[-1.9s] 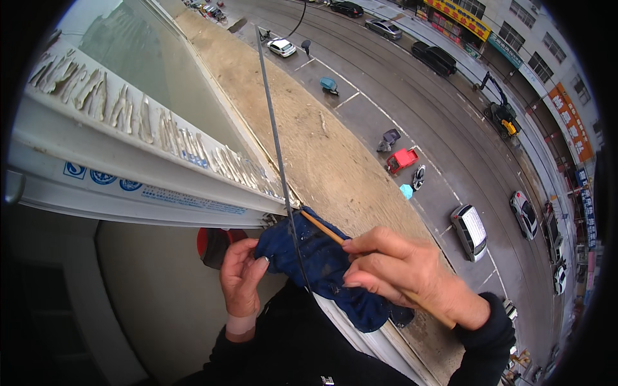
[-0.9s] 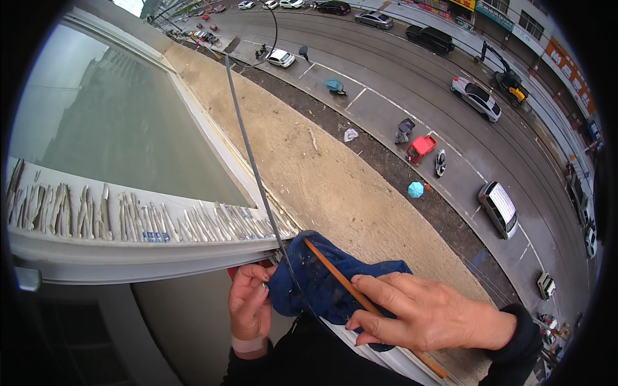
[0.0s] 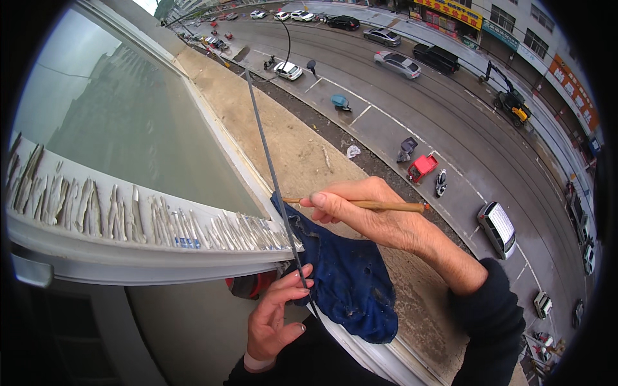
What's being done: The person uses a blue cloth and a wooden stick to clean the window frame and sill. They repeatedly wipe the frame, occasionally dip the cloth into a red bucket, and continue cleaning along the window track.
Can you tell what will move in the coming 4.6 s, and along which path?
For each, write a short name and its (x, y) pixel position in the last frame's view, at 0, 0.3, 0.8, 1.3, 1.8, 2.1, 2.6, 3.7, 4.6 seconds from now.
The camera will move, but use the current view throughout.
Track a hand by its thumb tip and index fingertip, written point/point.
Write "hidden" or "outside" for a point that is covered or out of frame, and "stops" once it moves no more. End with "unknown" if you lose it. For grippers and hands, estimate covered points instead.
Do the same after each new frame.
blue cloth: (346, 278) (354, 287) (355, 307) (351, 293) (348, 296) (346, 272) (372, 309) (362, 291) (385, 320)
wooden stick: (355, 205) (327, 194) (356, 269) (366, 301) (363, 300) (377, 319) (423, 334) (406, 341) (422, 329)
left hand: (311, 331)/(307, 294) (301, 325)/(291, 288) (314, 315)/(298, 282) (323, 317)/(320, 307) (317, 315)/(315, 301) (296, 308)/(278, 261) (323, 321)/(325, 309) (327, 335)/(323, 322) (344, 338)/(338, 317)
right hand: (318, 211)/(323, 218) (276, 195)/(289, 210) (297, 245)/(312, 249) (313, 279)/(328, 276) (318, 280)/(332, 274) (335, 312)/(350, 301) (368, 333)/(376, 313) (362, 330)/(381, 323) (378, 334)/(380, 319)

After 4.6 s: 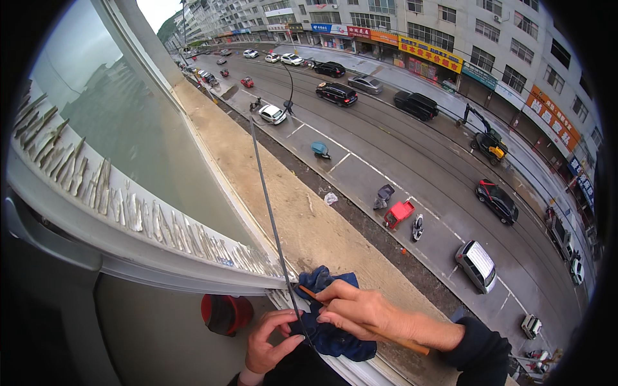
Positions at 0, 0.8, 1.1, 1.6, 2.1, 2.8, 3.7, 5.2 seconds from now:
blue cloth: (333, 318) (332, 311) (340, 317) (328, 314) (307, 309) (313, 304) (319, 304) (360, 311)
wooden stick: (362, 321) (386, 331) (406, 328) (363, 304) (333, 306) (340, 305) (346, 306) (420, 320)
left hand: (302, 339)/(295, 318) (301, 333)/(295, 311) (299, 335)/(295, 322) (262, 331)/(259, 319) (237, 318)/(235, 309) (251, 317)/(249, 309) (265, 314)/(264, 303) (304, 314)/(306, 305)
right hand: (323, 322)/(326, 313) (346, 334)/(356, 327) (376, 339)/(380, 335) (346, 297)/(336, 281) (310, 305)/(302, 289) (322, 320)/(291, 290) (332, 310)/(297, 291) (400, 331)/(395, 310)

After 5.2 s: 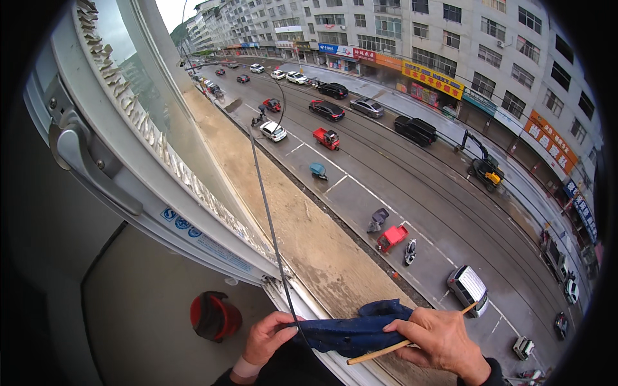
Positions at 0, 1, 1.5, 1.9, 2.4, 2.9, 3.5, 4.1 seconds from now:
blue cloth: (352, 330) (360, 343) (541, 349) (496, 330) (495, 332) (477, 327) (478, 324) (521, 280)
wooden stick: (415, 340) (417, 373) (517, 364) (501, 344) (502, 355) (483, 351) (475, 348) (560, 296)
left hand: (293, 330)/(296, 321) (288, 318)/(292, 311) (263, 297)/(271, 291) (268, 305)/(273, 299) (265, 307)/(270, 302) (260, 304)/(262, 300) (266, 299)/(268, 295) (288, 306)/(297, 302)
right hand: (393, 351)/(389, 330) (388, 377)/(396, 363) (510, 358)/(536, 342) (493, 351)/(516, 326) (502, 348)/(519, 331) (480, 339)/(490, 336) (473, 347)/(486, 324) (555, 282)/(566, 264)

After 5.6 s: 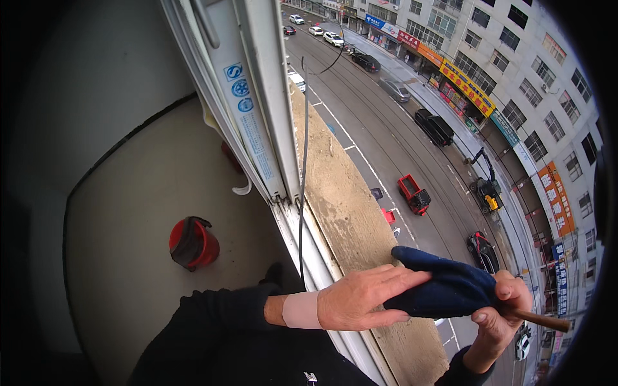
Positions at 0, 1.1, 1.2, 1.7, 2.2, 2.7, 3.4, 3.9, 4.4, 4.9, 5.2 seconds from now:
blue cloth: (444, 287) (375, 335) (370, 311) (315, 221) (350, 274) (298, 197) (311, 211) (332, 211) (345, 227) (382, 260) (347, 222)
wooden stick: (507, 311) (443, 375) (420, 345) (318, 247) (342, 297) (303, 225) (295, 242) (306, 220) (326, 254) (394, 276) (335, 225)
thin black cable: (302, 188) (302, 188) (302, 188) (298, 205) (298, 197) (295, 181) (290, 176) (304, 169) (295, 146) (298, 139) (295, 130)
left hand: (402, 316)/(425, 271) (278, 272)/(297, 230) (283, 268)/(312, 232) (244, 237)/(275, 229) (248, 238)/(282, 230) (219, 229)/(260, 220) (201, 223)/(243, 202) (216, 225)/(260, 201) (254, 193)/(291, 187) (261, 187)/(293, 185) (253, 177)/(284, 173)
right hand: (468, 323)/(500, 287) (401, 340)/(438, 338) (381, 307)/(409, 306) (307, 241)/(307, 215) (337, 286)/(342, 270) (301, 220)/(297, 201) (294, 229)/(289, 213) (290, 219)/(290, 206) (313, 230)/(321, 226) (376, 261)/(390, 257) (325, 212)/(329, 195)

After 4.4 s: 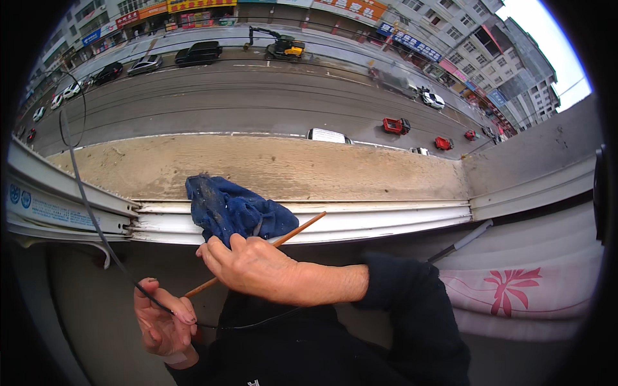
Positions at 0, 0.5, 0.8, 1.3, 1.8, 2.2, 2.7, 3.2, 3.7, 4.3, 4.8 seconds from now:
blue cloth: (232, 212) (326, 200) (226, 206) (315, 201) (437, 199) (427, 194) (128, 185) (452, 194) (429, 206) (357, 147) (193, 174)
wooden stick: (256, 255) (365, 197) (223, 224) (340, 223) (471, 213) (433, 216) (147, 166) (490, 211) (436, 202) (397, 132) (185, 153)
thin black cable: (97, 227) (89, 217) (81, 213) (92, 215) (99, 210) (100, 205) (97, 220) (101, 215) (102, 211) (112, 227) (111, 211)
left hand: (143, 334)/(146, 269) (136, 316)/(144, 263) (121, 315)/(126, 264) (128, 279)/(145, 240) (141, 263)/(159, 229) (143, 265)/(164, 231) (120, 302)/(144, 269) (137, 286)/(154, 263) (159, 285)/(175, 261) (162, 306)/(174, 276) (159, 320)/(177, 282)
right hand: (217, 258)/(215, 245) (323, 210)/(329, 185) (199, 230)/(180, 211) (322, 216)/(318, 205) (465, 204)/(471, 195) (406, 200)/(433, 196) (132, 201)/(147, 180) (472, 205)/(480, 196) (425, 211)/(430, 207) (391, 150)/(394, 121) (177, 169)/(192, 171)

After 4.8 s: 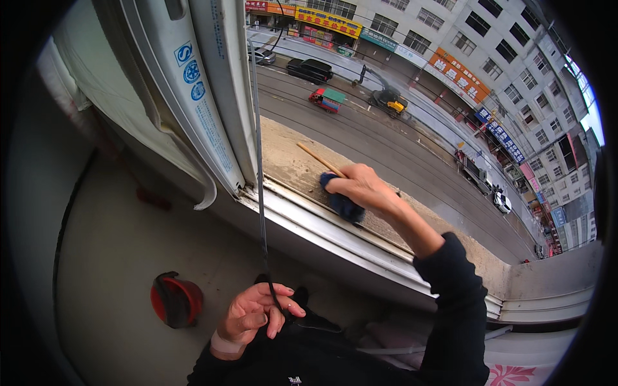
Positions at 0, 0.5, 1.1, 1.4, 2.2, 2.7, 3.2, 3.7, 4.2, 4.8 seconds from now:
blue cloth: (342, 198) (333, 139) (284, 205) (386, 219) (356, 233) (392, 257) (433, 280) (443, 341) (418, 295) (376, 260)
wooden stick: (343, 176) (374, 128) (307, 199) (418, 199) (360, 200) (402, 229) (497, 279) (506, 341) (503, 319) (435, 272)
thin black cable: (261, 188) (260, 196) (251, 222) (258, 237) (269, 233) (281, 218) (300, 222) stops
left hand: (256, 317)/(287, 288) (255, 317)/(279, 288) (231, 327)/(255, 298) (243, 334)/(269, 309) (256, 332)/(283, 306) (296, 294)/(306, 270) (379, 309)/(381, 266) (380, 314)/(390, 296) (306, 258)/(312, 252) (345, 241)/(351, 221)
right hand: (332, 186)/(339, 194) (349, 136)/(344, 135) (295, 215)/(289, 194) (398, 216)/(396, 203) (340, 211)/(348, 204) (387, 236)/(397, 232) (459, 289)/(469, 281) (477, 354)/(486, 339) (475, 307)/(491, 304) (424, 272)/(433, 268)

